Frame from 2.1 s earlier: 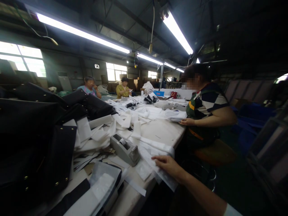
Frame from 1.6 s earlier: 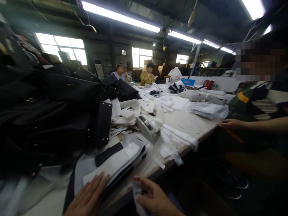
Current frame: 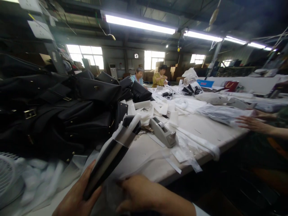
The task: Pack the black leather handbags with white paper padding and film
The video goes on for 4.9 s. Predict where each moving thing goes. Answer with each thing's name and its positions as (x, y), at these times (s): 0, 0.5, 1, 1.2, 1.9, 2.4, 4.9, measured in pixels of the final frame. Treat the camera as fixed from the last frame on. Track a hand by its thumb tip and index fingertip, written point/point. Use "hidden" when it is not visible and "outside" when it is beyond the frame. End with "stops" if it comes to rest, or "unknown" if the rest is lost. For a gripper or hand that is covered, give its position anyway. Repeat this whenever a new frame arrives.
black leather handbag with white padding: (112, 156) (112, 156) (108, 152) (108, 153) (113, 154) (118, 157) (136, 165)
translucent film strip: (113, 193) (116, 178) (110, 183) (110, 188) (128, 187) (115, 193) (117, 147)
left hand: (95, 180)/(91, 163) (93, 181)/(90, 162) (89, 179)/(85, 160) (90, 179)/(87, 160) (93, 180)/(92, 161) (97, 185)/(98, 164) unknown
right hand: (118, 209)/(116, 188) (135, 162)/(132, 157) (125, 163)/(116, 150) (121, 171)/(116, 172) (129, 169)/(135, 152) (121, 188)/(118, 167) (116, 144)/(119, 147)

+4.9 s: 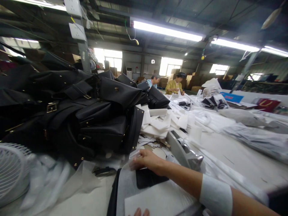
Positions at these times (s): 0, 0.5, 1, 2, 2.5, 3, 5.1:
black leather handbag with white padding: (151, 193) (151, 193) (151, 193) (156, 203) (156, 202) (155, 203) (149, 190)
translucent film strip: (130, 163) (126, 182) (132, 211) outside outside outside (135, 201)
right hand: (130, 160)/(132, 162) (132, 193)/(125, 196) outside outside outside outside outside

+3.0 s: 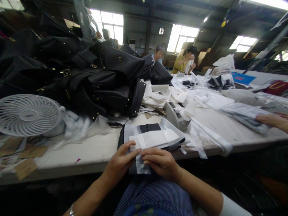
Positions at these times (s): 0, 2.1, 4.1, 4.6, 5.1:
black leather handbag with white padding: (150, 140) (146, 135) stops
translucent film strip: (141, 154) (137, 137) (129, 129) (130, 128) (133, 136)
left hand: (133, 157)/(140, 149) (133, 148)/(139, 145) unknown
right hand: (146, 164)/(141, 161) (139, 150)/(138, 149) (129, 120)/(129, 124) (131, 124)/(130, 126) (141, 140)/(140, 146)

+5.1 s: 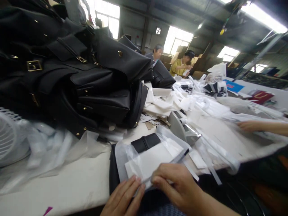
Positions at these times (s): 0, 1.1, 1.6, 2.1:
translucent film strip: (137, 168) outside hidden hidden
right hand: (151, 180)/(148, 185) outside unknown

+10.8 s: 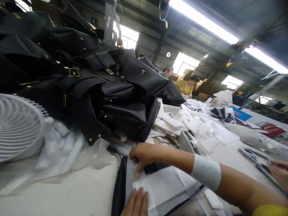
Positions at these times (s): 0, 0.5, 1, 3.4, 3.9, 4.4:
black leather handbag with white padding: (160, 186) (160, 186) (163, 188) hidden (169, 158) (169, 158)
translucent film strip: (139, 183) (141, 182) (154, 207) hidden hidden (184, 172)
black leather strap: hidden hidden hidden hidden (204, 125) (247, 158)
right hand: (136, 180)/(135, 163) (135, 163)/(136, 161) (191, 176)/(186, 162) unknown

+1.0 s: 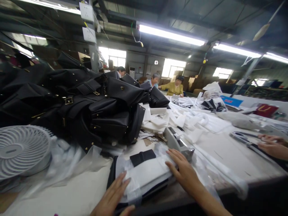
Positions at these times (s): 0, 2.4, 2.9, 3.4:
black leather handbag with white padding: (144, 173) hidden (155, 152) (155, 152)
translucent film strip: (131, 183) hidden hidden (155, 155)
black leather strap: hidden hidden (187, 118) (207, 136)

